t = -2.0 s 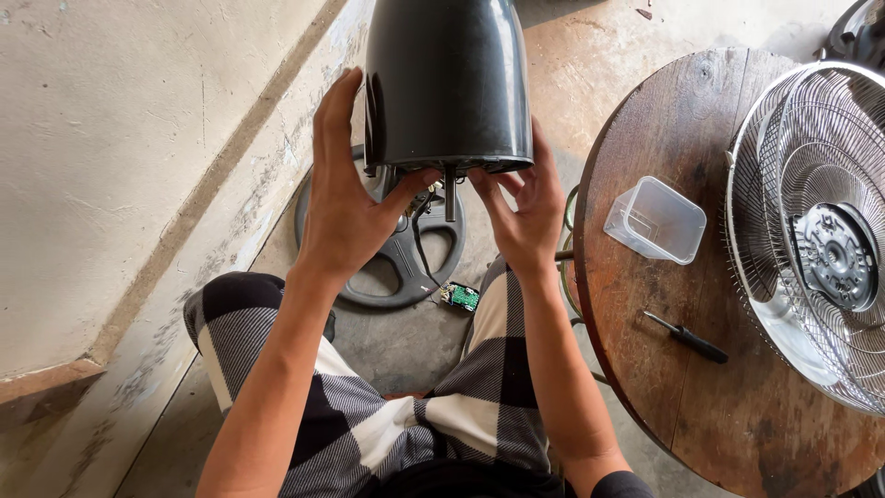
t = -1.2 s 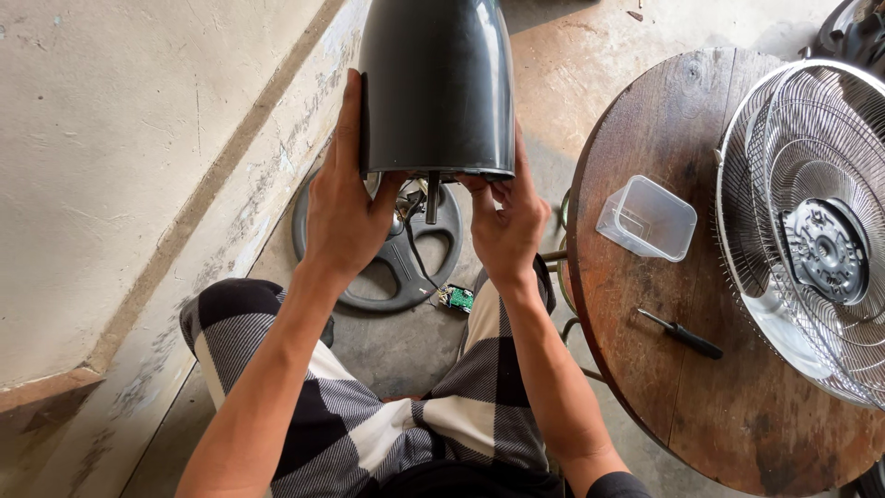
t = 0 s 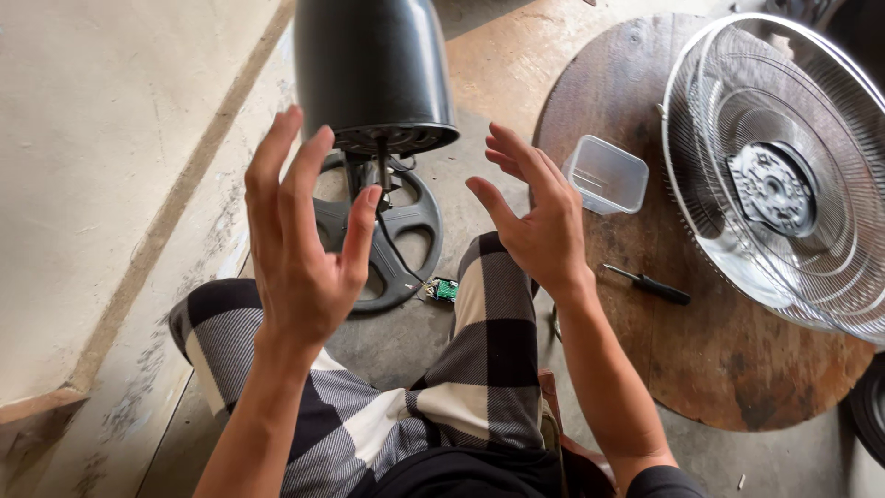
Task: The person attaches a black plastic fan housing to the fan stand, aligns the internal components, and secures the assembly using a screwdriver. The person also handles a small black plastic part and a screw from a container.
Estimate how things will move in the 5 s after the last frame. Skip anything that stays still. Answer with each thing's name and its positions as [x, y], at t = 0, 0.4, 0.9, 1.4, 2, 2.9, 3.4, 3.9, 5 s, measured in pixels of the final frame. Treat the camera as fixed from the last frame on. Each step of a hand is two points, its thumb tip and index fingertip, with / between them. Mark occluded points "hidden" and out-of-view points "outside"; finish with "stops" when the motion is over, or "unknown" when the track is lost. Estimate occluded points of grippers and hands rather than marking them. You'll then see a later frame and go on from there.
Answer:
black perforated round cover plate: [772, 188] [772, 188] [772, 188] [772, 188] [775, 234] [679, 243] [530, 315] [465, 305] [458, 269]
left hand: [373, 194]/[323, 142] [547, 256]/[546, 209] [735, 288]/[758, 244] [741, 292]/[752, 254] [699, 269]/[738, 250] [636, 313]/[669, 287] [497, 303]/[481, 247] [412, 278]/[424, 263] [487, 323]/[445, 247]
right hand: [469, 187]/[494, 125] [625, 266]/[650, 226] [798, 323]/[831, 299] [804, 303]/[819, 281] [767, 319]/[782, 291] [695, 297]/[670, 282] [595, 290]/[570, 294] [525, 293]/[503, 288] [485, 317]/[475, 275]

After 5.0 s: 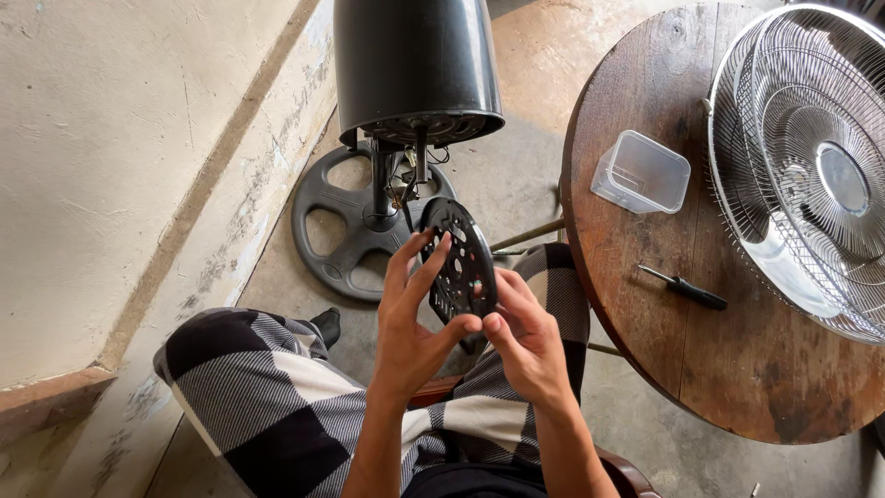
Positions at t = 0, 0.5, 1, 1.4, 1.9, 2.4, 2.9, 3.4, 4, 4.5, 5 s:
black fan motor housing: [416, 62] [416, 62] [416, 62] [416, 62] [416, 62] [416, 62] [407, 53] [397, 41] [396, 38] [392, 45] [389, 43]
black perforated round cover plate: [458, 263] [449, 254] [433, 239] [434, 191] [421, 162] [425, 150] [440, 138] [423, 129] [431, 127] [425, 131] [422, 131]
left hand: [487, 322]/[444, 237] [446, 283]/[450, 270] [405, 253]/[409, 253] [404, 204]/[394, 195] [395, 172]/[354, 165] [404, 164]/[334, 147] [431, 145]/[399, 60] [394, 122]/[392, 78] [417, 118]/[408, 57] [422, 132]/[403, 69] [420, 129]/[408, 73]
right hand: [485, 314]/[477, 269] [454, 308]/[451, 260] [463, 258]/[483, 208] [465, 213]/[486, 177] [451, 181]/[475, 149] [474, 150]/[528, 99] [485, 129]/[506, 81] [471, 124]/[492, 77] [467, 127]/[488, 78] [458, 133]/[481, 75] [443, 133]/[473, 69]

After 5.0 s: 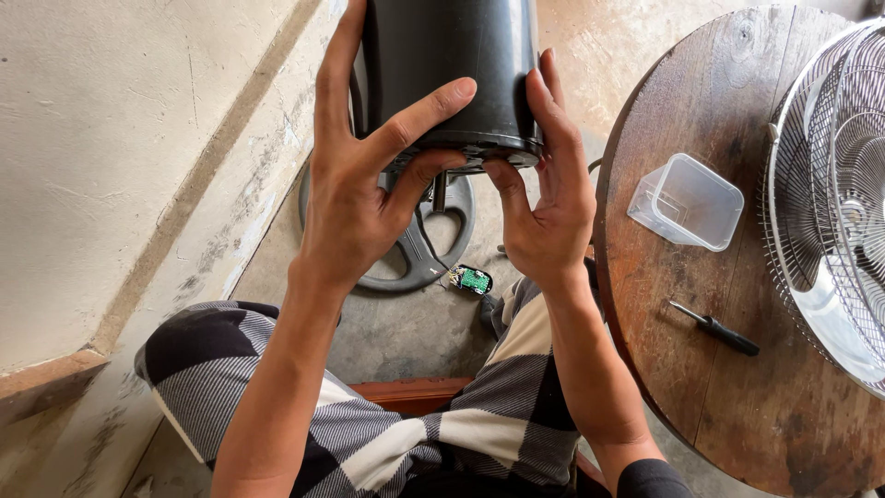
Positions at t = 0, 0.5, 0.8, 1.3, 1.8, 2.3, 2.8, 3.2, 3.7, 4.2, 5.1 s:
black perforated round cover plate: [463, 154] [444, 163] [450, 162] [451, 162] [452, 161] [467, 159] [471, 161] [469, 158] [463, 158] [458, 149] [457, 140]
left hand: [463, 153]/[461, 97] [468, 176]/[398, 63] [468, 181]/[362, 31] [473, 184]/[365, 46] [479, 180]/[379, 64] [450, 135]/[454, 84] [466, 153]/[443, 84] [454, 147]/[441, 75] [445, 169]/[441, 73] [435, 180]/[397, 78] [409, 172]/[349, 56]
right hand: [487, 158]/[535, 94] [490, 174]/[562, 99] [488, 183]/[557, 92] [519, 178]/[559, 97] [537, 177]/[558, 100] [514, 159]/[559, 91] [527, 159]/[563, 84] [523, 154]/[559, 91] [515, 165]/[555, 100] [462, 168]/[552, 59] [467, 162]/[548, 73]

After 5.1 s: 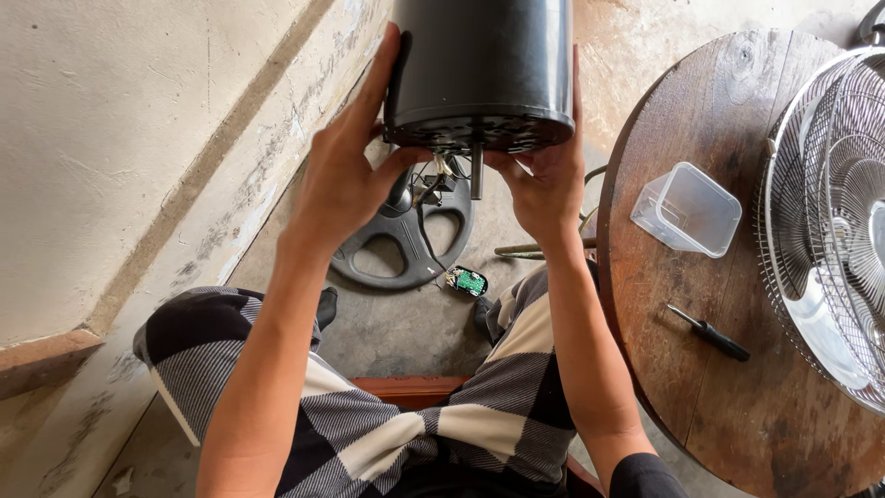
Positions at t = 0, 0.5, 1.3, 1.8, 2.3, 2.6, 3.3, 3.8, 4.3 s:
black fan motor housing: [481, 58] [487, 67] [491, 66] [493, 70] [495, 72] [486, 64] [477, 58] stops
black perforated round cover plate: [478, 131] [493, 146] [497, 136] [497, 137] [501, 146] [492, 139] [479, 143] stops
left hand: [431, 160]/[387, 43] [430, 170]/[394, 103] [413, 170]/[397, 112] [420, 166]/[397, 108] [425, 170]/[407, 121] [426, 170]/[403, 125] [476, 158]/[469, 85] [488, 147]/[457, 86] [503, 147]/[455, 79]
right hand: [484, 156]/[567, 73] [499, 160]/[529, 121] [494, 156]/[517, 129] [488, 162]/[496, 144] [486, 167]/[492, 155] [501, 164]/[513, 118] [501, 155]/[523, 115] [527, 148]/[539, 101] [537, 146]/[526, 117]

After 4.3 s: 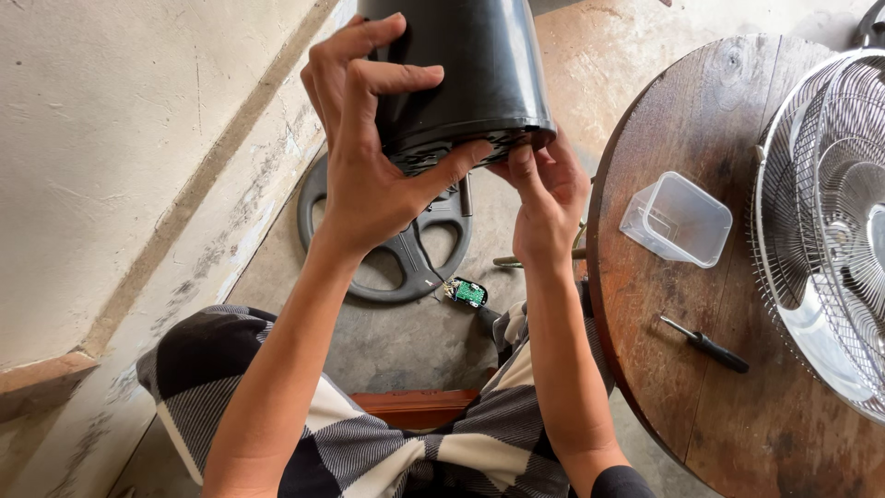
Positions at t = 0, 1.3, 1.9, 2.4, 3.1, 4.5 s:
black fan motor housing: [456, 66] [469, 43] [456, 58] [449, 76] [442, 81] [434, 66]
black perforated round cover plate: [467, 147] [479, 131] [463, 141] [457, 157] [448, 150] [438, 133]
left hand: [486, 153]/[435, 86] [473, 150]/[449, 104] [462, 170]/[432, 70] [461, 183]/[435, 88] [455, 180]/[415, 54] [406, 150]/[369, 54]
right hand: [522, 151]/[511, 122] [538, 139]/[569, 69] [536, 145]/[566, 90] [522, 173]/[572, 77] [510, 157]/[562, 80] [497, 150]/[563, 71]

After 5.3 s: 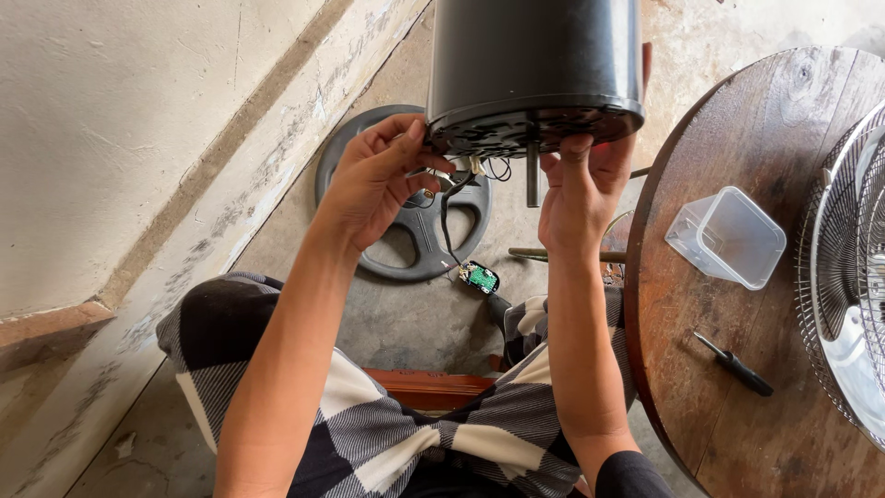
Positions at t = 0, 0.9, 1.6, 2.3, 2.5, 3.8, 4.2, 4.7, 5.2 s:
black fan motor housing: [535, 58] [532, 57] [537, 55] [493, 60] stops
black perforated round cover plate: [534, 129] [529, 134] [536, 145] [520, 153] stops
clear plastic screw container: [726, 238] [726, 238] [726, 238] [726, 238] [726, 238] [695, 281] [694, 277] [688, 274] [694, 265]
left hand: [416, 126]/[435, 129] [408, 111]/[405, 99] [487, 155]/[454, 78] [644, 304]/[657, 283] [666, 317]/[687, 298] [626, 295]/[655, 280] [627, 289]/[656, 276] [627, 284]/[653, 278] [652, 283]/[668, 274]
right hand: [578, 136]/[612, 85] [579, 144]/[609, 95] [564, 165]/[631, 86] [655, 296]/[697, 245] [687, 336]/[724, 296] [698, 303]/[708, 287] [690, 316]/[698, 272] [667, 300]/[664, 262] [657, 286]/[653, 270]

